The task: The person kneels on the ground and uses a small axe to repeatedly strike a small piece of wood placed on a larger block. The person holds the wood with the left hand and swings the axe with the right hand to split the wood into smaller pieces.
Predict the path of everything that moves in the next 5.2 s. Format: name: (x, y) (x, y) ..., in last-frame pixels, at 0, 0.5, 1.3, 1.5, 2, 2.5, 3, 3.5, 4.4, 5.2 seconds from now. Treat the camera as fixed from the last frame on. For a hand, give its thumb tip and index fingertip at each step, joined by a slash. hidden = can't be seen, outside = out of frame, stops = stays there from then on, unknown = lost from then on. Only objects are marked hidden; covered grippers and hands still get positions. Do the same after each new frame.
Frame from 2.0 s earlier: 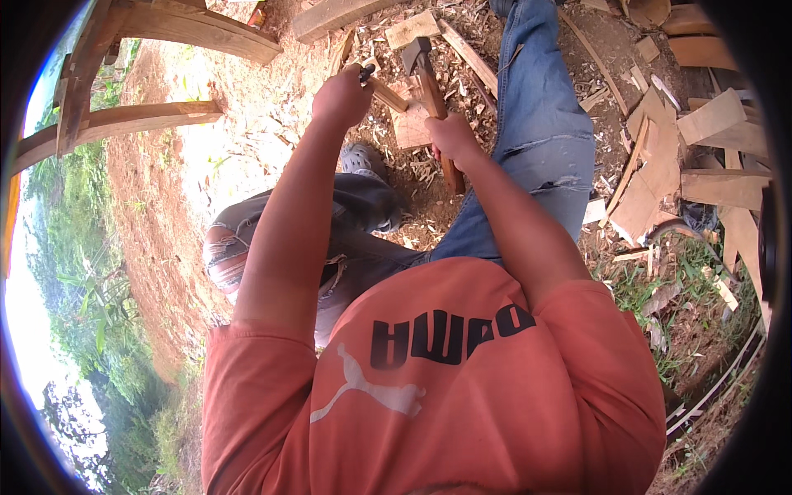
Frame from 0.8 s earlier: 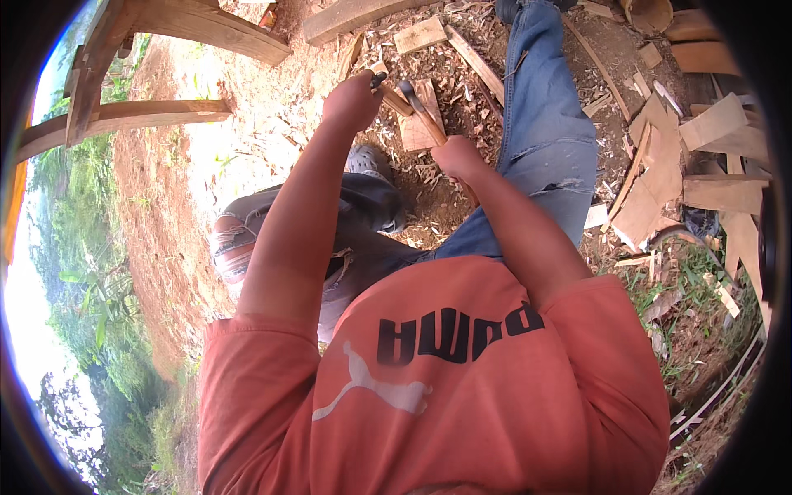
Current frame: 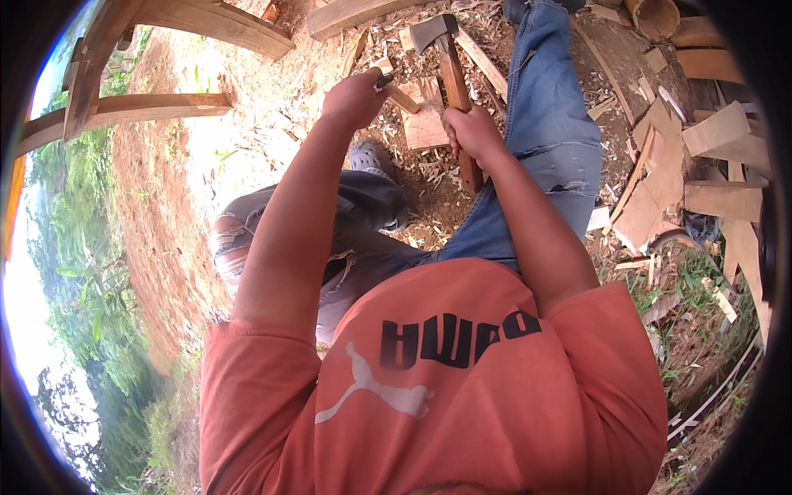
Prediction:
small axe with wooden handle: (455, 87) (439, 87) (464, 47) (466, 67) (441, 104) (436, 105) (436, 94) (433, 101) (429, 92) (429, 106)
dark marker pen: (384, 80) (375, 81) (386, 94) (385, 101) (381, 92) (384, 88) (382, 87) (371, 88) (365, 80) (359, 83)
left hand: (390, 90)/(378, 84) (384, 94)/(372, 84) (389, 102)/(381, 96) (385, 105)/(380, 99) (386, 100)/(378, 93) (387, 100)/(375, 91) (387, 97)/(376, 89) (378, 97)/(369, 89) (375, 92)/(367, 84) (372, 93)/(359, 89)
right hand: (443, 119)/(448, 133) (437, 117)/(444, 124) (457, 73)/(463, 83) (468, 98)/(479, 101) (449, 128)/(463, 131) (444, 133)/(458, 131) (442, 124)/(455, 119) (443, 125)/(454, 122) (438, 116)/(448, 115) (440, 131)/(447, 129)

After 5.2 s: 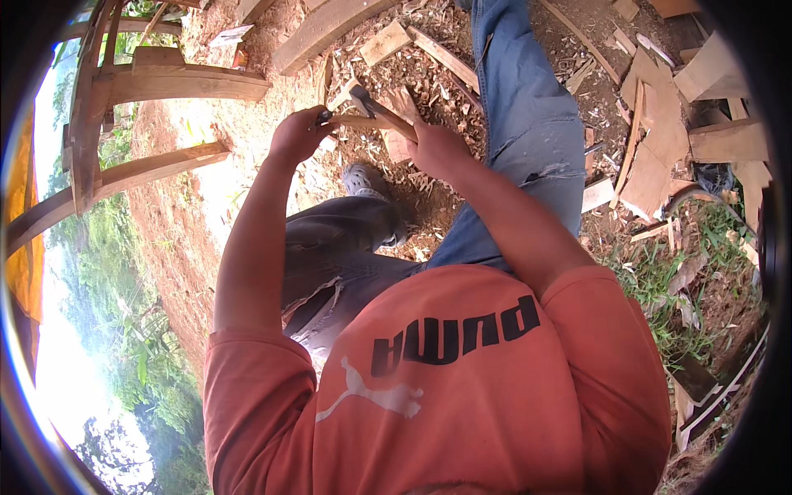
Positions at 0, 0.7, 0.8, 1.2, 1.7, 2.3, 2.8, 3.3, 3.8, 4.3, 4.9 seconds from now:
small axe with wooden handle: (395, 121) (392, 108) (398, 120) (397, 114) (410, 130) (404, 111) (388, 108) (399, 119) (403, 129) (410, 122) (412, 115)
right hand: (410, 143)/(419, 138) (404, 135)/(417, 129) (407, 139)/(420, 132) (412, 141)/(424, 133) (418, 144)/(428, 136) (413, 131)/(427, 127) (400, 134)/(414, 129) (408, 140)/(422, 135) (414, 147)/(428, 143) (417, 142)/(430, 136) (420, 136)/(434, 132)

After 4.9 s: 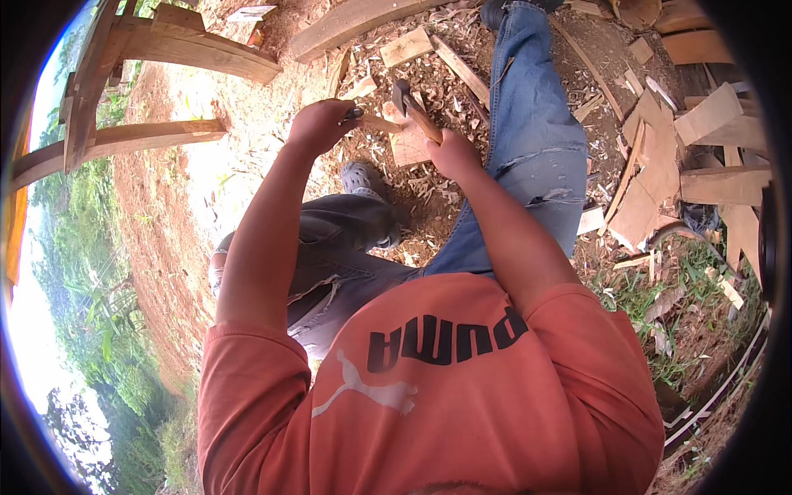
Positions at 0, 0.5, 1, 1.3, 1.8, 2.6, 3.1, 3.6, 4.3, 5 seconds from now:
small axe with wooden handle: (423, 121) (419, 136) (413, 131) (410, 132) (418, 140) (446, 108) (447, 105) (436, 108) (423, 127) (425, 129)
dark marker pen: (351, 114) (352, 109) (334, 112) (334, 111) (330, 115) (348, 98) (350, 111) (361, 99) (359, 99) (372, 100)
left hand: (361, 124)/(353, 113) (365, 119)/(354, 113) (352, 121)/(339, 120) (348, 119)/(341, 120) (351, 122)/(336, 125) (362, 101)/(345, 100) (348, 100)/(358, 104) (359, 97)/(355, 102) (375, 100)/(364, 105) (379, 100)/(371, 100)
right hand: (429, 143)/(441, 141) (426, 151)/(439, 149) (419, 149)/(432, 148) (418, 149)/(430, 145) (426, 157)/(438, 155) (439, 121)/(447, 125) (440, 121)/(447, 127) (437, 139)/(442, 127) (421, 154)/(436, 148) (427, 154)/(442, 147)

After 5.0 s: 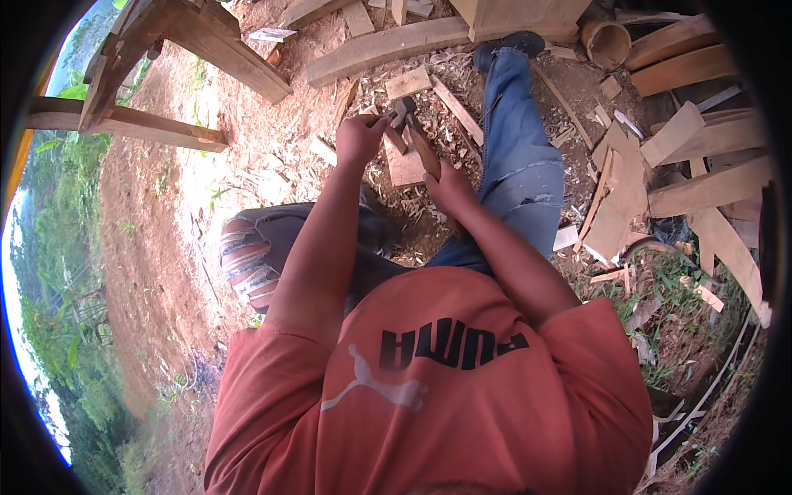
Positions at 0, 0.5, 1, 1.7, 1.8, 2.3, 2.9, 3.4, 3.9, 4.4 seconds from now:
small axe with wooden handle: (424, 148) (423, 146) (429, 144) (422, 133) (422, 159) (415, 146) (416, 143) (416, 150) (423, 141) (413, 132)
dark marker pen: (381, 120) (379, 122) (385, 118) (377, 119) (377, 116) (372, 116) (377, 119) (370, 116) stops
left hand: (389, 120)/(379, 121) (390, 122)/(382, 123) (389, 121)/(381, 120) (386, 118)/(378, 123) (385, 119)/(378, 124) (379, 118)/(372, 120) (381, 119)/(374, 121) (376, 118)/(367, 120) (375, 119)/(366, 120) (370, 119)/(360, 120)
right hand: (426, 168)/(438, 165) (424, 169)/(436, 166) (425, 172)/(439, 169) (423, 163)/(434, 159) (428, 176)/(438, 172) (419, 170)/(431, 167) (420, 167)/(431, 162) (422, 172)/(431, 168) (424, 163)/(434, 161) (415, 156)/(423, 153)

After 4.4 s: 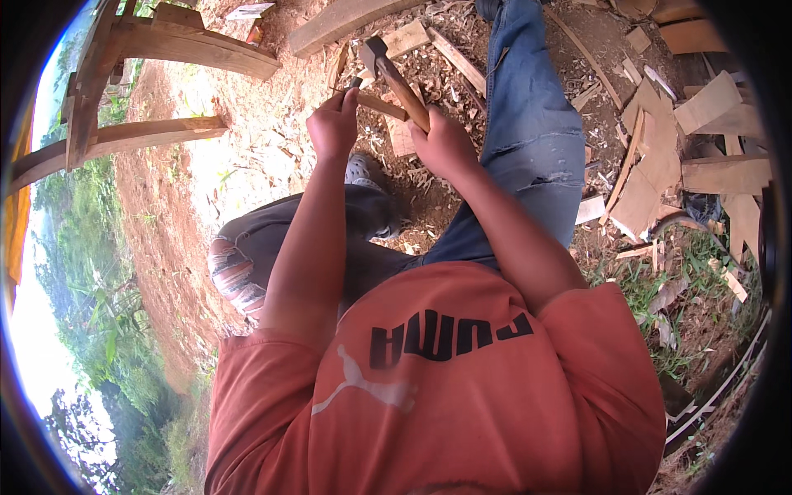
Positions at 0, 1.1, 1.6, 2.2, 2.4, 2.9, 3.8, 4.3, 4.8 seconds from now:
small axe with wooden handle: (408, 98) (411, 112) (410, 95) (419, 119) (415, 110) (409, 100) (418, 106) (420, 106) (430, 122)
left hand: (356, 90)/(347, 91) (350, 90)/(346, 90) (356, 89)/(349, 91) (361, 90)/(353, 92) (359, 91)/(350, 93) (353, 92)/(350, 93) (352, 94)/(349, 93) (362, 95)/(353, 95) (366, 103)/(359, 98)
right hand: (413, 126)/(424, 121) (418, 136)/(433, 134) (418, 126)/(429, 116) (423, 137)/(434, 134) (422, 134)/(433, 131) (415, 129)/(427, 124) (425, 133)/(431, 127) (424, 132)/(429, 125) (434, 145)/(439, 145)

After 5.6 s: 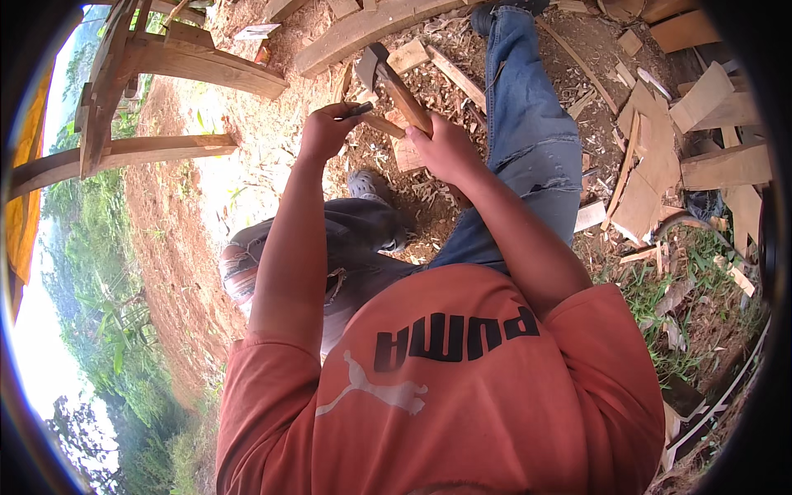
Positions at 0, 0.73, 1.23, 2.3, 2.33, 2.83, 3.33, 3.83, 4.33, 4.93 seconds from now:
small axe with wooden handle: (406, 103) (410, 118) (421, 134) (421, 138) (424, 138) (423, 127) (411, 114) (408, 129) (407, 123) (408, 130)
right hand: (411, 131)/(425, 130) (414, 149)/(432, 145) (426, 156)/(441, 151) (430, 158)/(441, 155) (432, 158)/(443, 155) (429, 151)/(441, 149) (413, 145)/(428, 141) (416, 158)/(431, 153) stops

